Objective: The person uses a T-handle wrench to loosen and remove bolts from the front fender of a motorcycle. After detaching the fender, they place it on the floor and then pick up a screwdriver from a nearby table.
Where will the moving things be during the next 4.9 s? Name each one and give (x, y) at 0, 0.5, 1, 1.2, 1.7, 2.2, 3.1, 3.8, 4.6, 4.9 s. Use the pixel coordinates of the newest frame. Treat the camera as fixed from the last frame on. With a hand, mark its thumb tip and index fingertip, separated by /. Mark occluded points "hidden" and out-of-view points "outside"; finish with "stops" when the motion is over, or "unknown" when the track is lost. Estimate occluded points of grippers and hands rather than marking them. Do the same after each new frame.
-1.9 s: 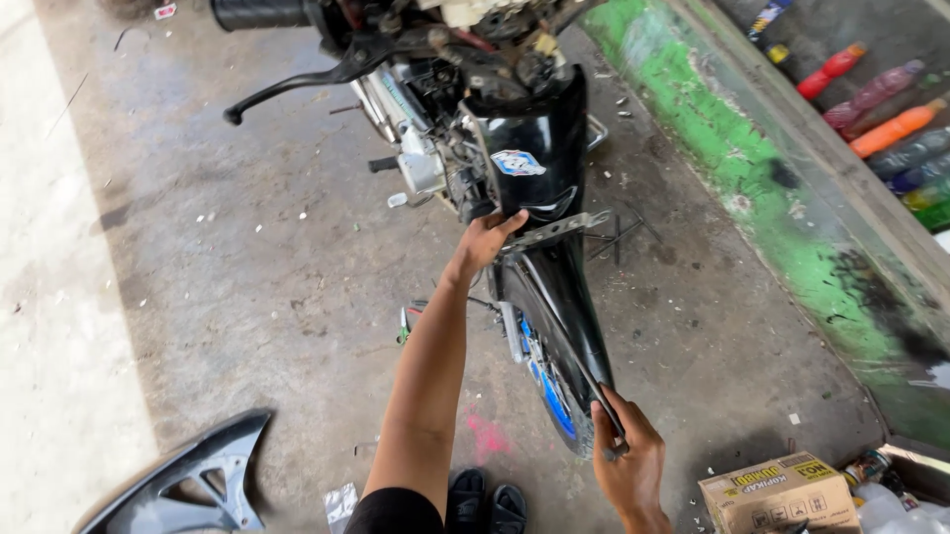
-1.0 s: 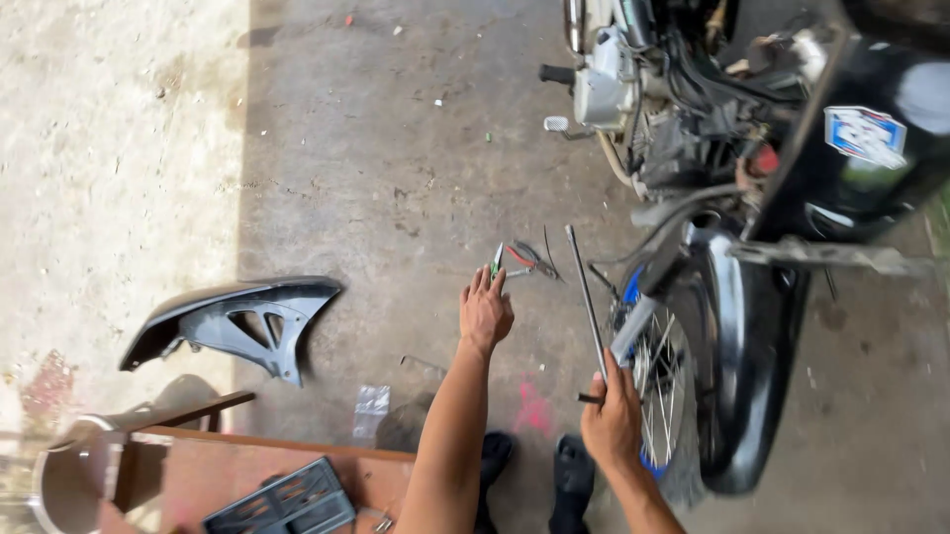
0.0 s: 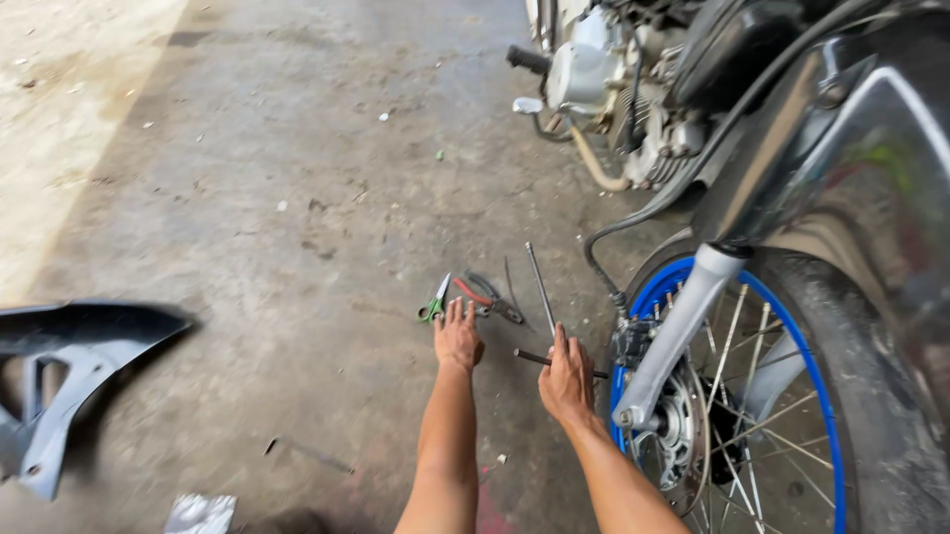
dark T-handle socket wrench: (545, 301) (546, 287) (548, 286) (552, 286) (557, 305) (650, 232) outside outside outside outside
small silver spanner: (481, 311) (469, 310) (480, 305) (481, 300) (480, 249) (563, 89) outside hidden hidden hidden
left hand: (468, 330)/(471, 303) (457, 311)/(453, 314) (474, 315)/(468, 317) (476, 308)/(472, 311) (470, 266)/(474, 253) (543, 118)/(565, 85) outside (721, 36)/(743, 61) (752, 24)/(786, 54) (757, 42)/(754, 56)
right hand: (553, 353)/(557, 326) (561, 351)/(564, 316) (560, 347)/(563, 316) (563, 348)/(566, 315) (564, 389)/(571, 351) (642, 377)/(672, 305) outside outside outside unknown

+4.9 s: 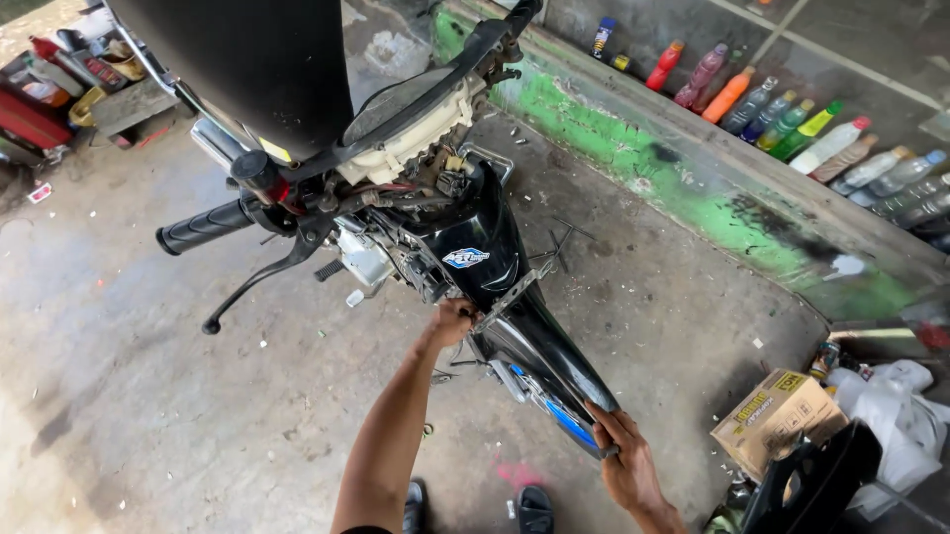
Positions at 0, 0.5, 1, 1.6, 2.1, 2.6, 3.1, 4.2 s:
dark T-handle socket wrench: (554, 371) (552, 373) (558, 366) (564, 354) (573, 370) stops
left hand: (475, 318)/(478, 320) (478, 314)/(482, 313) (470, 316)/(485, 303) (478, 301)/(485, 295) (488, 296)/(479, 315) stops
right hand: (599, 432)/(586, 406) (586, 435)/(578, 410) (603, 412)/(592, 390) (603, 395)/(600, 385) (623, 395)/(619, 390) (640, 401)/(670, 379) (630, 420)/(642, 411) (620, 412)/(640, 417)

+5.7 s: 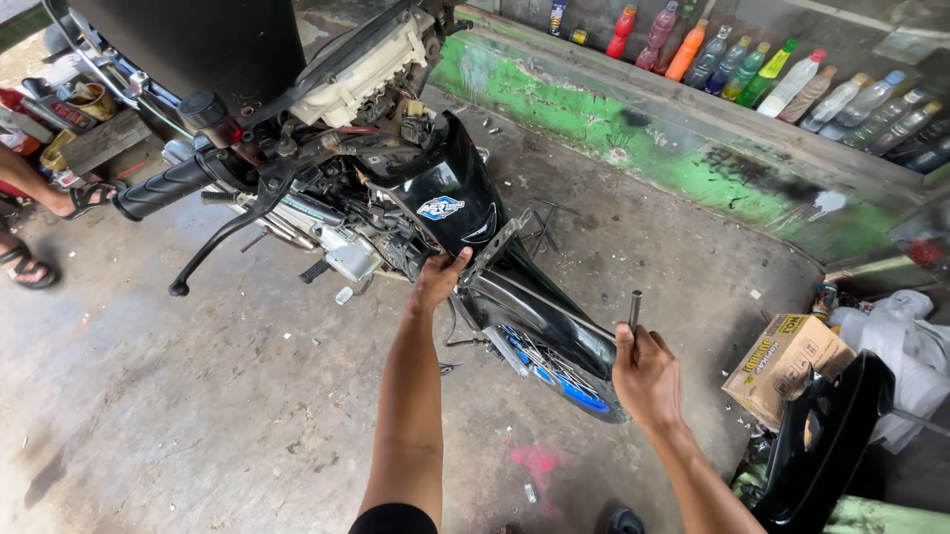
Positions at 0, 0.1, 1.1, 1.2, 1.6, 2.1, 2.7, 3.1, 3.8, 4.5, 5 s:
dark T-handle socket wrench: (567, 314) (570, 312) (566, 313) (566, 315) (563, 314) (566, 313) (567, 316) (583, 342) (692, 307) (759, 231) (724, 154)
small silver spanner: hidden hidden hidden hidden hidden hidden hidden hidden (450, 300) (646, 247) (637, 174)
left hand: (469, 252)/(464, 275) (471, 252)/(465, 275) (476, 259)/(471, 281) (477, 259)/(471, 282) (478, 260)/(472, 284) (480, 261)/(474, 285) (477, 264)/(468, 285) (449, 297)/(460, 279) (455, 292)/(455, 293) (644, 258)/(637, 252) (638, 187)/(638, 178)
right hand: (625, 325)/(620, 365) (636, 322)/(618, 362) (592, 353)/(605, 324) (595, 345)/(604, 332) (596, 337)/(608, 356) (598, 335)/(608, 364) (598, 352)/(608, 357) (616, 382)/(628, 380) (715, 368)/(723, 371) (767, 295)/(768, 292) (748, 207)/(743, 202)

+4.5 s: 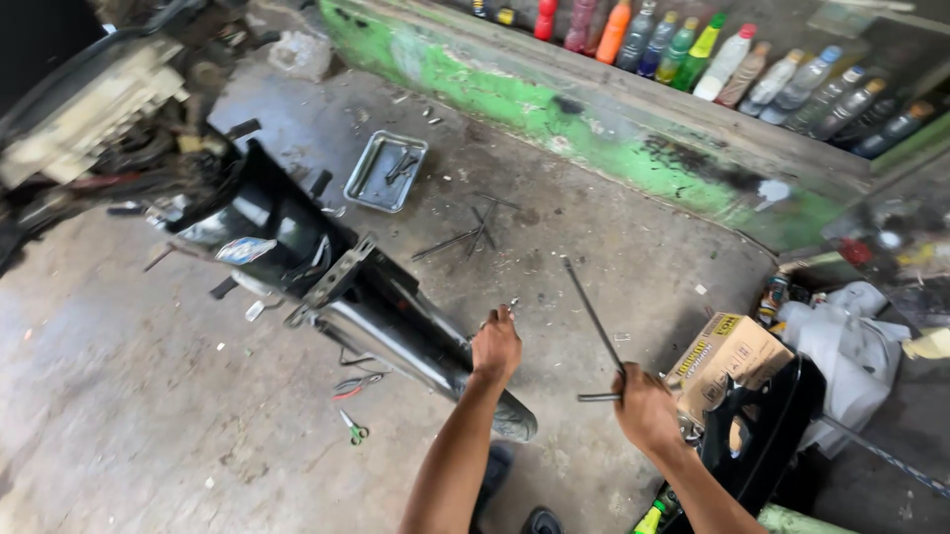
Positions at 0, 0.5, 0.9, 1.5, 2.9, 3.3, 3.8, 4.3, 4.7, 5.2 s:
dark T-handle socket wrench: (598, 326) (587, 235) (606, 187) (590, 184) (519, 192) (498, 184) stops
silver T-handle socket wrench: (448, 243) (448, 243) (448, 243) (448, 243) (448, 243) (448, 243) (530, 245) (531, 227) (514, 217) (492, 209)
small silver spanner: (511, 309) (528, 204) (538, 186) hidden hidden hidden hidden (487, 211) (489, 216) (498, 225)
left hand: (506, 321)/(502, 313) (522, 231)/(525, 218) (541, 207)/(544, 202) (538, 204)/(540, 203) (499, 218)/(498, 225) (495, 221)/(494, 227) (487, 219)/(482, 221) (488, 221)/(483, 223) (490, 222)/(486, 226) (501, 234)/(496, 238)
right hand: (623, 378)/(626, 374) (632, 267)/(629, 259) (651, 194)/(644, 190) (641, 180)/(619, 177) (540, 173)/(529, 172) (526, 177)/(520, 165) (556, 178)/(553, 174) (570, 181)/(565, 182) (556, 170)/(555, 170) (541, 168)/(540, 167)

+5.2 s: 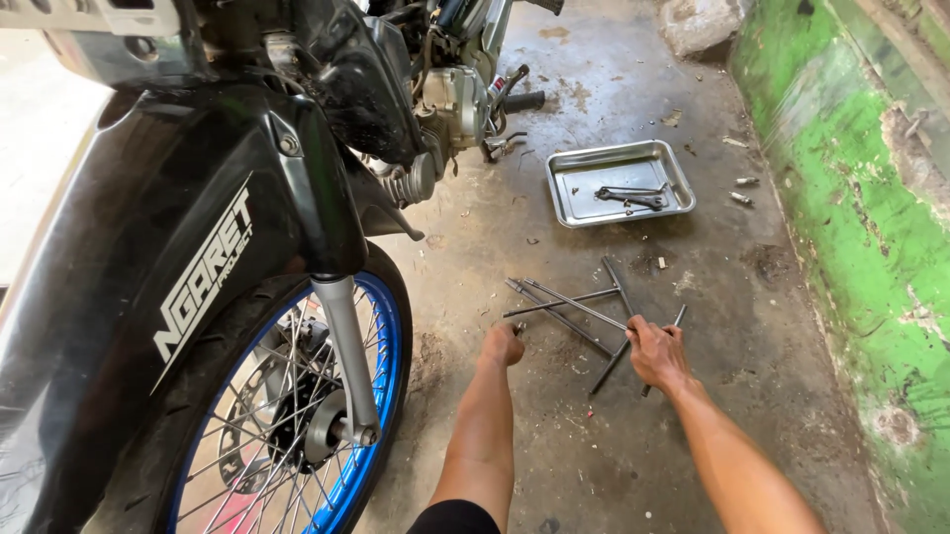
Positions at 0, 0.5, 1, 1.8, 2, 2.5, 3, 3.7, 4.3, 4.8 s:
silver T-handle socket wrench: (583, 307) (594, 271) (563, 261) (569, 260) (547, 259) (330, 331) (191, 322) (111, 264) (74, 244) (0, 171)
small silver spanner: (518, 328) (552, 287) (525, 327) (515, 319) (489, 306) (362, 237) stops
left hand: (518, 339)/(516, 336) (557, 293)/(557, 293) (531, 327)/(529, 336) (520, 331)/(516, 334) (491, 297)/(497, 306) (357, 258)/(361, 257) (224, 233)/(225, 206) (172, 169)/(190, 117) (164, 134)/(176, 116) (250, 113)/(241, 103)
right hand: (630, 334)/(631, 331) (628, 314)/(624, 308) (583, 304)/(570, 297) (586, 330)/(585, 299) (560, 345)/(565, 303) (287, 449)/(327, 393) (137, 458)/(164, 383) (56, 388)/(85, 311) outside/(45, 268) outside

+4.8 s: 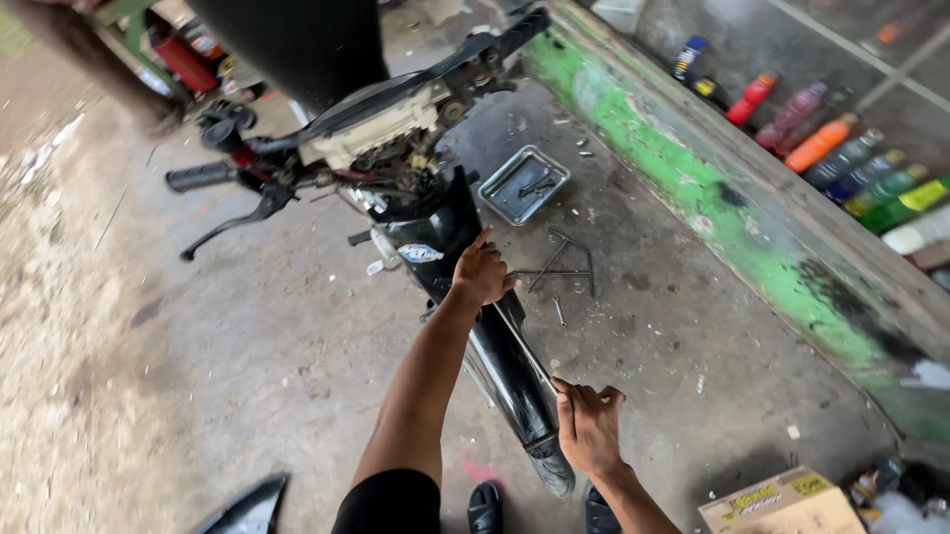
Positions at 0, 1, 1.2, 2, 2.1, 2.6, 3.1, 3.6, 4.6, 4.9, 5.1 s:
silver T-handle socket wrench: (525, 350) (515, 339) (523, 341) (534, 349) (532, 354) (530, 352) (527, 346) (528, 347) (525, 333) (550, 335) (587, 327)
left hand: (517, 279)/(489, 279) (499, 284)/(500, 265) (498, 281)/(501, 264) (498, 280)/(500, 262) (500, 278)/(499, 262) (504, 282)/(502, 260) (499, 274)/(497, 264) (499, 278)/(498, 269) (503, 273)/(499, 267) (511, 270)/(507, 264) (552, 266)/(544, 251)
right hand: (560, 396)/(551, 379) (537, 393)/(537, 375) (551, 381)/(543, 376) (568, 416)/(596, 385) (565, 416)/(593, 389) (561, 404)/(551, 432) (560, 393)/(547, 411) (543, 408)/(573, 379) (553, 372)/(539, 379) (578, 390)/(574, 386) (614, 389)/(616, 368)

